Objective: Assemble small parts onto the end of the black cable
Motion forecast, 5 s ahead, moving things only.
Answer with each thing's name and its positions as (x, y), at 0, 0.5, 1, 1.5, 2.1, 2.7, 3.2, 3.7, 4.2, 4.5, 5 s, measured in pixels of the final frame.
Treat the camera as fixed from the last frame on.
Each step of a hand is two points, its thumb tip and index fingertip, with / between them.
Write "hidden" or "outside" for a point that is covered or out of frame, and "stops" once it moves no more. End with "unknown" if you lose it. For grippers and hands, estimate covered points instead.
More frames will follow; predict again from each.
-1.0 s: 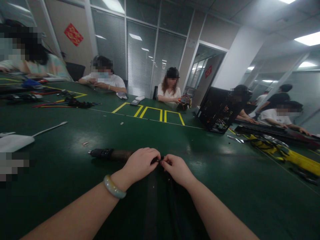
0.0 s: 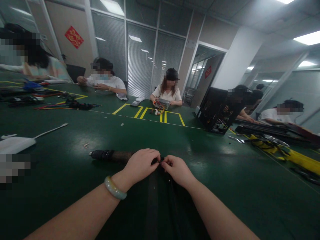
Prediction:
black cable: (171, 193) (171, 193) (169, 187) (170, 187) stops

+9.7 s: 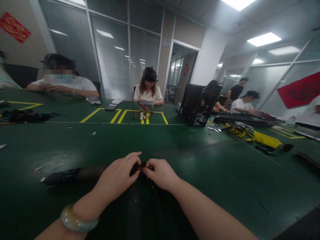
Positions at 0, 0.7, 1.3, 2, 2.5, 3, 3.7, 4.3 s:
black cable: (155, 200) (156, 197) (155, 201) (159, 207) (158, 205) (158, 205) (157, 206) (157, 212)

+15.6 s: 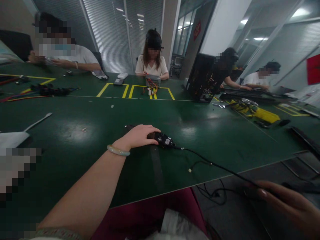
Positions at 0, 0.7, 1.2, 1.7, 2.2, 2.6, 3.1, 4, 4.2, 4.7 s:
black and brown electric screwdriver: (149, 135) (129, 131) (128, 134) stops
black cable: (215, 165) (175, 130) (170, 133) (166, 161) (175, 155) (173, 156) stops
left hand: (158, 143)/(161, 133) (142, 133)/(140, 125) (157, 133)/(157, 128) (156, 135)/(157, 131) stops
right hand: (256, 184)/(247, 178) (183, 128)/(181, 123) (171, 141)/(175, 140) (159, 138)/(160, 138) (166, 125)/(166, 126) (164, 135)/(164, 135) stops

